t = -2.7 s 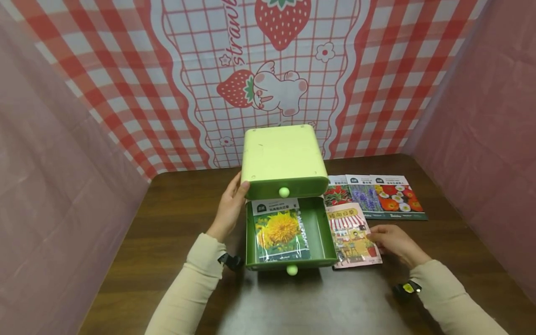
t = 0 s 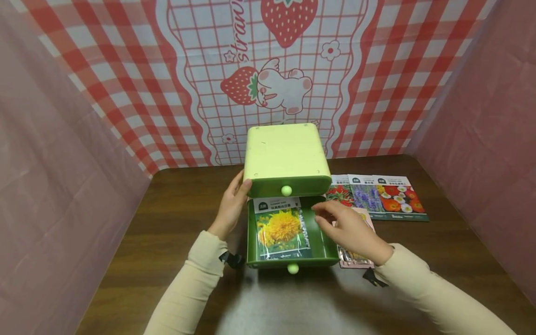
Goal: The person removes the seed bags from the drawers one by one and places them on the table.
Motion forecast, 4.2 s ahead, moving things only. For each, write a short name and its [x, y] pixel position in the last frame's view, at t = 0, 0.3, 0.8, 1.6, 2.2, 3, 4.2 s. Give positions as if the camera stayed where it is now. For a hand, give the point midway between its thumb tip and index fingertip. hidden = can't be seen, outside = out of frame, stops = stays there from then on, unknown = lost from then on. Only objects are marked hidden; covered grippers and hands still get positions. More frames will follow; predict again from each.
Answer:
right hand: [317, 214] [301, 221] [295, 228] [290, 227] [293, 216] [300, 219] [309, 215]

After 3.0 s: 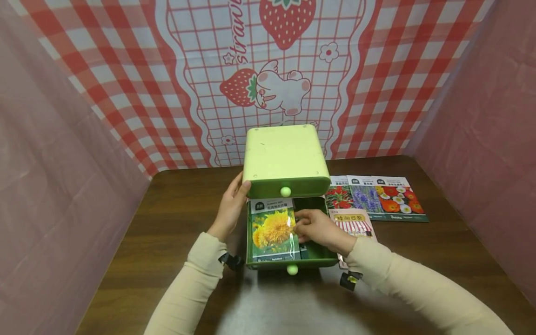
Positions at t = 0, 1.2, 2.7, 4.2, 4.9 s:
yellow sunflower seed bag: [275, 231] [284, 226] [378, 220] [391, 235] [392, 237]
right hand: [299, 220] [308, 216] [397, 219] [412, 236] [413, 238]

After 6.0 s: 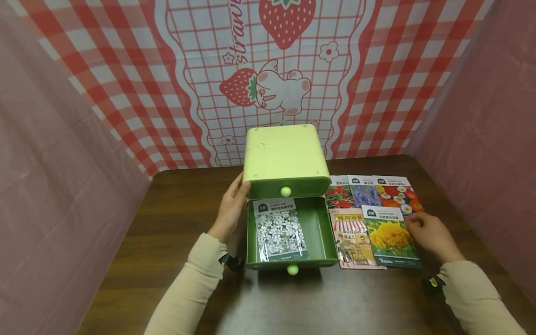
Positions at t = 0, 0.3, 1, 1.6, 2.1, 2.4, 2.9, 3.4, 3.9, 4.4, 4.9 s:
right hand: [409, 220] [394, 205] [326, 214] [296, 225] [294, 231] [293, 230] [290, 225] [291, 219] [291, 216] [296, 210] [301, 215]

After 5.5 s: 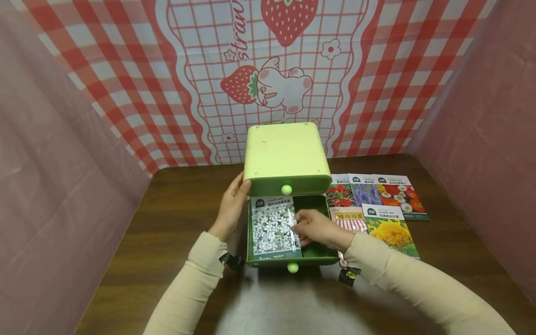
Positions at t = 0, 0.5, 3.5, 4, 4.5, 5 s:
white flower seed bag: [276, 228] [280, 227] [417, 226] [420, 232] stops
right hand: [297, 226] [302, 220] [441, 226] [446, 233] unknown

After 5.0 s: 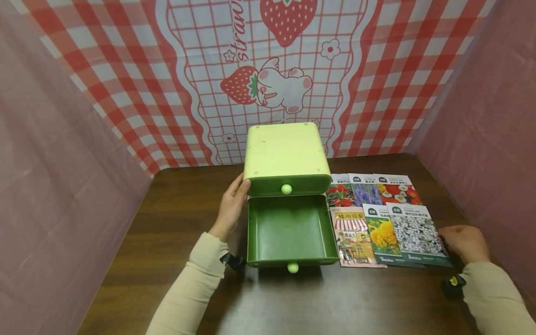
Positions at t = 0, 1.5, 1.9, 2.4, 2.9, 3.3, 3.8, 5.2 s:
green drawer with round knob: [291, 233] [291, 233] [291, 233] [291, 233] [291, 233] [292, 233] [292, 232] [290, 220]
right hand: [446, 230] [316, 236] [302, 262] [300, 284] [299, 279] [294, 275] [294, 267] [291, 236]

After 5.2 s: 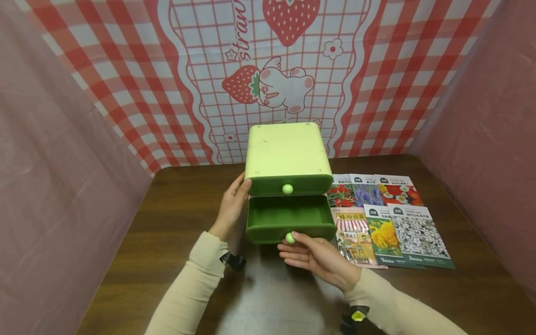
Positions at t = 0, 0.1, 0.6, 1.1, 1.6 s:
green drawer with round knob: [291, 220] [290, 218] [289, 212] [289, 206] [288, 203]
right hand: [292, 236] [291, 232] [290, 221] [290, 208] [290, 205]

